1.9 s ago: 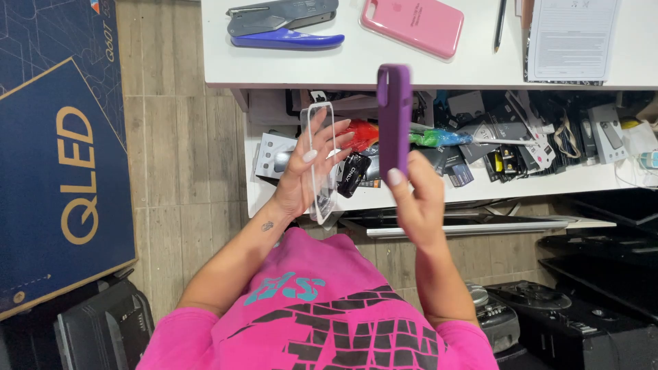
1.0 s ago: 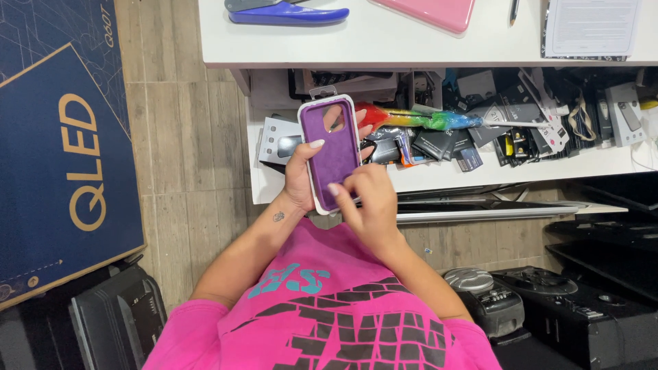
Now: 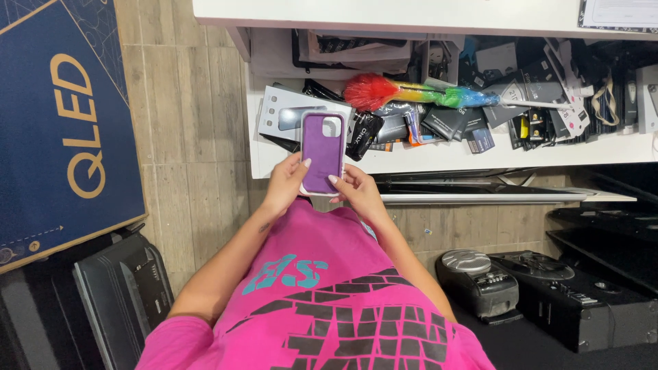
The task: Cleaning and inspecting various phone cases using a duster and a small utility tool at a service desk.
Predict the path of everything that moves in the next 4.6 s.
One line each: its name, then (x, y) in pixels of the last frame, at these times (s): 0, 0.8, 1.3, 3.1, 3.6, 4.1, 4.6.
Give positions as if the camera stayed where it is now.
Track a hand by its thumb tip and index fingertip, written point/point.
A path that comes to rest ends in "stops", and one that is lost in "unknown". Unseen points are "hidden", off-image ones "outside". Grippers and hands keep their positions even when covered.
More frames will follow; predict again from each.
purple silicone phone case: (322, 154) (316, 115) (321, 132) hidden hidden hidden (369, 139)
clear plastic packaging tray: (322, 154) (316, 116) (320, 134) hidden hidden hidden (369, 139)
white packaging backing card: hidden (347, 187) (347, 187) hidden hidden (375, 234) (438, 225)
left hand: (311, 161)/(314, 153) (290, 116)/(289, 112) (298, 138)/(295, 130) (344, 195)/(350, 197) (351, 203)/(352, 197) (383, 230)/(379, 229) (474, 208)/(475, 202)
right hand: (328, 177)/(329, 164) (394, 180)/(382, 180) (423, 209)/(412, 208) (411, 232)/(404, 225) (399, 228)/(392, 221) (400, 235)/(398, 231) (465, 242)/(461, 229)

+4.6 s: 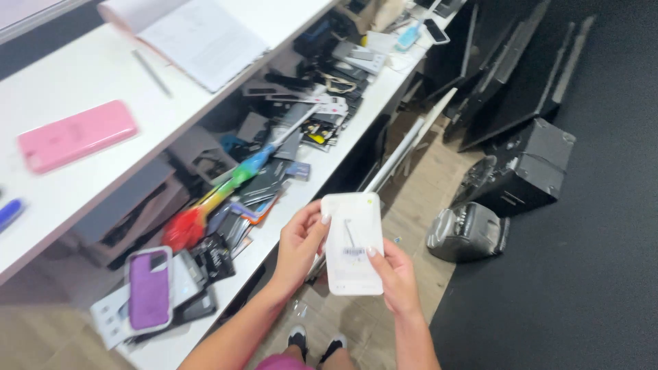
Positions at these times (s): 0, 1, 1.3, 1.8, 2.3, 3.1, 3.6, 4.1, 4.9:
white packaging backing card: (354, 244) (311, 199) (323, 213) (293, 280) (263, 289) (272, 208) (335, 184) (338, 172) (362, 202)
rainbow feather duster: (243, 175) (243, 175) (243, 175) (243, 175) (267, 127) (398, 233) (537, 211) (554, 192) (527, 124)
left hand: (328, 218)/(331, 207) (261, 217)/(320, 181) (278, 233)/(340, 202) (274, 291)/(288, 274) (228, 304)/(257, 281) (232, 221)/(269, 195) (316, 188)/(360, 179) (336, 187)/(338, 177) (352, 190)/(353, 179)
right hand: (370, 247)/(361, 234) (367, 250)/(354, 230) (363, 190)/(360, 190) (318, 203)/(333, 217) (310, 106)/(295, 94) (472, 172)/(431, 169) (576, 160)/(525, 161) (599, 148)/(546, 144) (593, 112)/(530, 109)

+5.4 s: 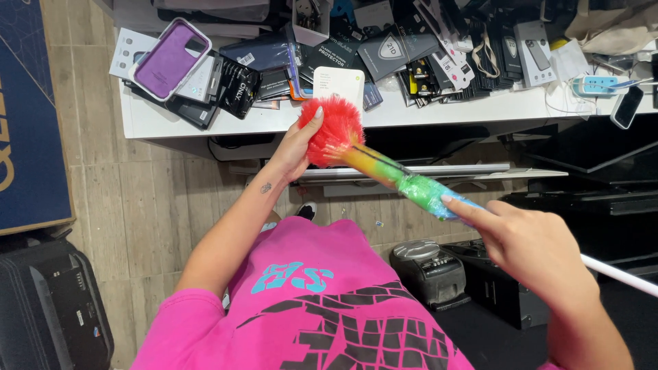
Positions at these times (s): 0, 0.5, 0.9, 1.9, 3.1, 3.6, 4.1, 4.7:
purple silicone phone case: (171, 59) (171, 59) (171, 59) (171, 59) hidden hidden (195, 46) (216, 70)
clear plastic packaging tray: (171, 59) (171, 59) (171, 59) (171, 59) hidden hidden (195, 46) (217, 68)
white packaging backing card: (338, 92) (328, 106) (305, 113) (200, 115) (170, 47) (165, 51) (189, 33) (222, 45)
rainbow feather duster: (424, 192) (431, 193) (416, 162) (379, 22) outside outside stops
left hand: (323, 113)/(333, 112) (314, 116)/(322, 104) (295, 108)/(308, 101) (191, 120)/(192, 113) (159, 46)/(136, 35) (160, 55)/(135, 43) (173, 61)/(162, 52) (186, 40)/outside
right hand: (489, 235)/(449, 202) (503, 236)/(463, 200) (481, 208)/(452, 172) (406, 54)/(406, 36) (352, 25)/outside (202, 55)/(207, 58) (163, 42)/(210, 46) (234, 42)/(197, 41)

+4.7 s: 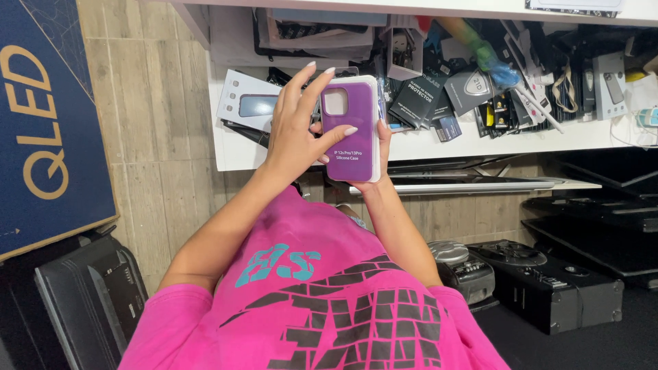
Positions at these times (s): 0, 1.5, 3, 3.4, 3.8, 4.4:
purple silicone phone case: (347, 134) (339, 203) (338, 157) (340, 156) (336, 155) (328, 146)
clear plastic packaging tray: (349, 132) (339, 201) (338, 156) (340, 155) (336, 154) (328, 144)
white packaging backing card: (374, 123) (345, 156) hidden hidden hidden hidden
left hand: (350, 124)/(329, 75) (329, 143)/(328, 144) (341, 135)/(346, 131) (343, 133)/(344, 122) (341, 132)/(337, 122) (342, 148)/(335, 136)
right hand: (380, 115)/(332, 105) (370, 190)/(309, 183) (366, 156)/(315, 167) (378, 153)/(315, 165) (371, 152)/(314, 163) (336, 166)/(334, 152)

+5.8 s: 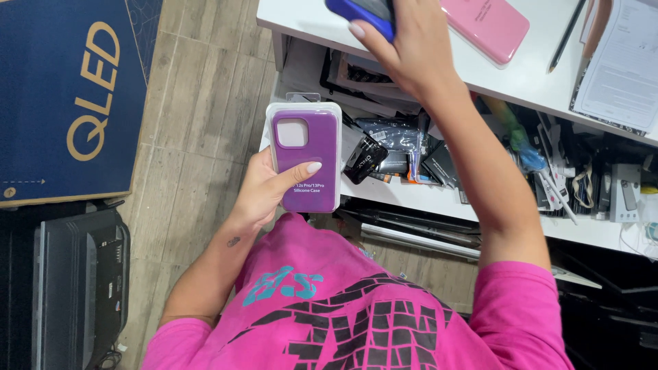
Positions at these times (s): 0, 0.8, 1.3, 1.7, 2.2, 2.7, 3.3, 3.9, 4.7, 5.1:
purple silicone phone case: (306, 159) (405, 192) (405, 198) (413, 201) (397, 201) (408, 227) (406, 228) (416, 234) (418, 243) (410, 236)
clear plastic packaging tray: (305, 157) (405, 190) (407, 196) (414, 198) (398, 198) (409, 225) (406, 227) (416, 233) (418, 243) (410, 235)
blue and grey stapler: hidden (438, 229) (442, 232) (441, 237) (448, 247) (467, 252) (478, 266) (493, 284) (475, 275) (465, 276)
left hand: (320, 163)/(316, 146) (413, 204)/(415, 187) (406, 214)/(410, 196) (408, 221)/(412, 208) (396, 219)/(397, 208) (406, 226)/(410, 217) (391, 220)/(403, 220) (409, 234)/(410, 230) (406, 236)/(408, 234) (397, 240)/(393, 234)

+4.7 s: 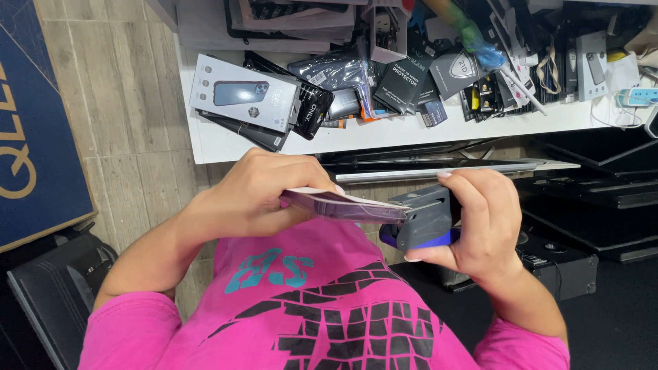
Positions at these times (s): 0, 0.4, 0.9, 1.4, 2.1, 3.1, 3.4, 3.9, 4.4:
purple silicone phone case: (344, 208) (338, 199) (326, 178) (307, 159) (311, 139) (347, 166) (342, 157) (281, 107) (290, 104)
clear plastic packaging tray: (344, 207) (338, 198) (326, 176) (307, 157) (311, 135) (346, 163) (342, 154) (281, 105) (290, 104)
blue and grey stapler: (422, 219) (416, 221) (398, 194) (386, 184) (366, 204) (365, 212) (362, 200) (365, 183) (347, 188)
left hand: (329, 203)/(332, 200) (326, 207)/(317, 203) (321, 199)/(309, 186) (307, 182)/(310, 160) (326, 153)/(326, 128) (340, 194)/(336, 174) (340, 179)/(338, 160) (295, 113)/(291, 94) (294, 99)/(294, 80)
right hand: (403, 260)/(442, 177) (404, 259)/(433, 187) (387, 225)/(415, 174) (376, 211)/(392, 158) (360, 225)/(374, 181) (353, 235)/(379, 181) (354, 222)/(379, 179) (361, 202)/(371, 170) (350, 201)/(350, 172)

